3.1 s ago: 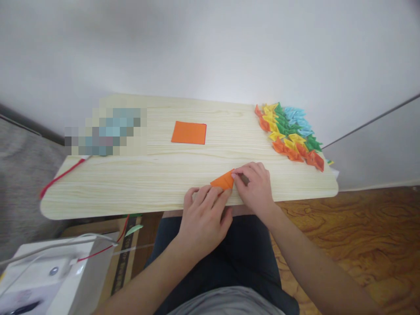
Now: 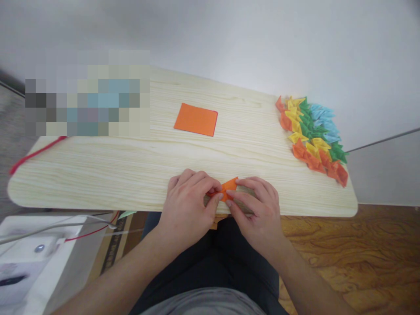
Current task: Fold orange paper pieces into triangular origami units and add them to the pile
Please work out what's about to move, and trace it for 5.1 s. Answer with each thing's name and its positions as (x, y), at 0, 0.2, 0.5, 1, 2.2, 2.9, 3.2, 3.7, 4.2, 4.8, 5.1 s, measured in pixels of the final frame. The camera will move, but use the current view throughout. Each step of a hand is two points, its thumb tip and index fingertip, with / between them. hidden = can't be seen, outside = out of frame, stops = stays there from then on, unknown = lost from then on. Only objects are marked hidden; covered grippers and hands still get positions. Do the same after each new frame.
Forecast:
folded orange paper: (228, 188) (228, 188) (228, 188) (222, 188) (222, 204) (223, 204) (224, 204) (224, 203) (223, 204) (220, 206) (217, 201)
left hand: (219, 193)/(219, 193) (219, 192)/(222, 193) (213, 193)/(222, 194) (214, 211)/(223, 200) (215, 214)/(219, 212) (214, 211)/(216, 211) (216, 207)/(215, 211) (213, 206)/(224, 207) (210, 221)/(224, 213) (205, 218)/(218, 216) (206, 211)/(220, 211)
right hand: (231, 200)/(228, 194) (232, 200)/(227, 195) (231, 200)/(225, 193) (235, 194)/(230, 186) (235, 216)/(226, 209) (234, 213)/(229, 209) (235, 210)/(232, 210) (235, 207)/(234, 207) (240, 209)/(231, 209) (228, 218)/(226, 215) (225, 208)/(223, 210)

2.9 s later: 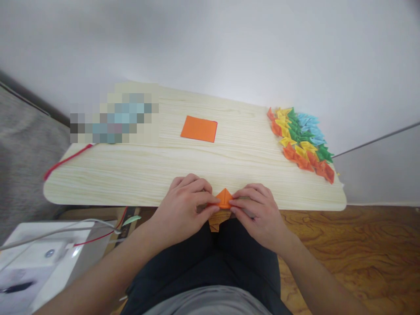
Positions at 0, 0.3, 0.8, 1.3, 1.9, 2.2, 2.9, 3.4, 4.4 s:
folded orange paper: (224, 199) (225, 200) (225, 199) (224, 200) (221, 201) (219, 196) (217, 161) (219, 166) (226, 167)
left hand: (217, 206)/(218, 206) (218, 202)/(217, 206) (215, 202)/(225, 202) (213, 214)/(225, 207) (209, 213)/(220, 210) (210, 204)/(222, 203) (211, 165)/(212, 149) (214, 173)/(219, 155) (219, 171)/(219, 173)
right hand: (234, 207)/(229, 204) (235, 204)/(232, 205) (235, 202)/(234, 202) (239, 204)/(231, 204) (229, 213)/(227, 209) (226, 202)/(224, 204) (218, 166)/(221, 167) (227, 163)/(231, 161) (231, 175)/(228, 172)

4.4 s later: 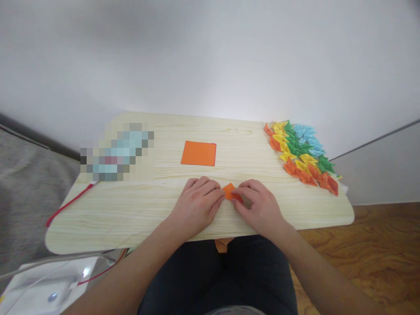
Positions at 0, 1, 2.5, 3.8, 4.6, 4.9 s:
folded orange paper: (230, 192) (228, 192) (229, 192) (228, 192) (225, 179) (248, 101)
left hand: (223, 197)/(224, 198) (220, 197)/(217, 199) (223, 193)/(221, 192) (221, 192)/(229, 184) (226, 174)/(225, 175) (250, 93)/(241, 95)
right hand: (236, 199)/(232, 196) (239, 194)/(240, 196) (239, 193)/(239, 192) (229, 224)/(233, 199) (235, 174)/(238, 166) (258, 91)/(268, 76)

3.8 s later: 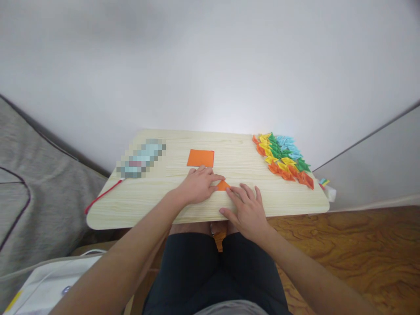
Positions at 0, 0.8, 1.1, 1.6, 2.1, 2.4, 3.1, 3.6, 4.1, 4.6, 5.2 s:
folded orange paper: (222, 186) (219, 174) (230, 119) (233, 97) (231, 98) (229, 95) (233, 95) (232, 95) (237, 93) (246, 94) (245, 98)
left hand: (217, 186)/(224, 180) (220, 170)/(219, 170) (230, 115)/(225, 116) (230, 90)/(229, 91) (230, 83)/(233, 88) (228, 80)/(232, 84) (233, 79)/(237, 83) (231, 79)/(235, 84) (234, 78)/(236, 80) (239, 85)/(243, 79) (238, 87)/(239, 85)
right hand: (223, 210)/(226, 191) (227, 171)/(229, 164) (234, 114)/(241, 105) (237, 87)/(246, 81) (238, 87)/(241, 76) (237, 88)/(242, 72) (241, 91)/(246, 71) (239, 92)/(244, 71) (241, 92)/(244, 83) (241, 90)/(246, 79) (240, 96)/(241, 81)

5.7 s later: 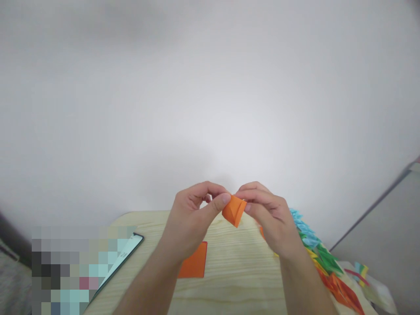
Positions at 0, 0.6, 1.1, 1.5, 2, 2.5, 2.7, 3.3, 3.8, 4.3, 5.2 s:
folded orange paper: (235, 210) (236, 203) (236, 201) (235, 201) (233, 197) (235, 198) (236, 198) (234, 200) (235, 205) (234, 201) (233, 204)
left hand: (231, 196)/(231, 200) (230, 195)/(230, 201) (233, 198)/(231, 213) (232, 199)/(227, 213) (228, 202)/(231, 191) (232, 205)/(236, 205) (231, 205)/(235, 207) (227, 200)/(229, 201) (230, 201)/(230, 205) (229, 199)/(229, 202) (227, 199)/(227, 203)
right hand: (243, 201)/(233, 202) (236, 203)/(236, 211) (236, 200)/(237, 211) (237, 200)/(234, 208) (238, 200)/(237, 186) (243, 207)/(239, 203) (242, 209)/(243, 204) (243, 208)/(240, 197) (240, 212)/(240, 206) (240, 203)/(233, 197) (241, 202)/(240, 205)

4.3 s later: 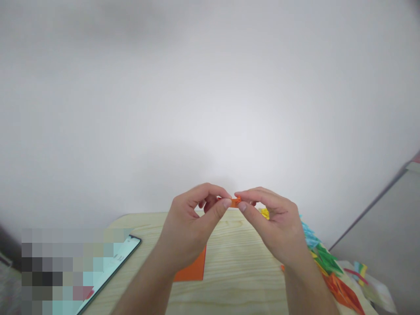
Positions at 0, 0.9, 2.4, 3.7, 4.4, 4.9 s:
folded orange paper: (236, 202) (235, 206) (240, 218) (239, 224) (239, 219) (242, 217)
left hand: (230, 200)/(230, 203) (229, 201)/(228, 204) (231, 207)/(237, 211) (229, 211)/(233, 222) (230, 213)/(232, 221) (232, 211)/(234, 218)
right hand: (241, 205)/(234, 199) (242, 204)/(241, 206) (244, 207)/(241, 206) (246, 213)/(243, 216) (244, 210)/(242, 215) (247, 205)/(248, 211)

